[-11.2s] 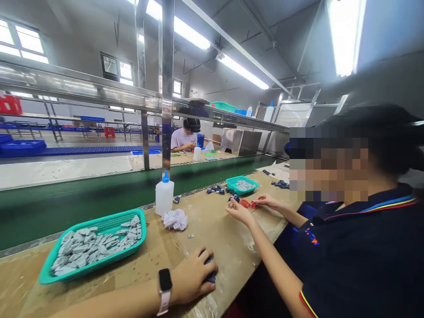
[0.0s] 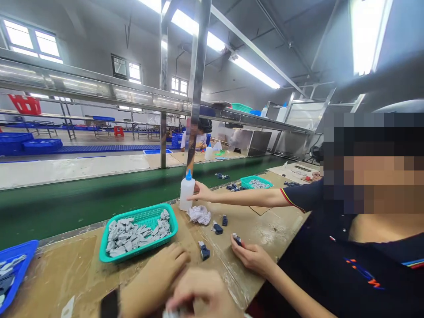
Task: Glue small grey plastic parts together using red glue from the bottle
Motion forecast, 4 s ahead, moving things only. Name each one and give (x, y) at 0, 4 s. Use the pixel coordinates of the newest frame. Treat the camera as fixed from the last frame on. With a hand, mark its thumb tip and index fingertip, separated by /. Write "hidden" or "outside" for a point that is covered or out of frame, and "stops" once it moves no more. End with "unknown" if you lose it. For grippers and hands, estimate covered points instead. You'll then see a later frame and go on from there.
right hand: (203, 255)/(198, 254) (205, 295)/(202, 281)

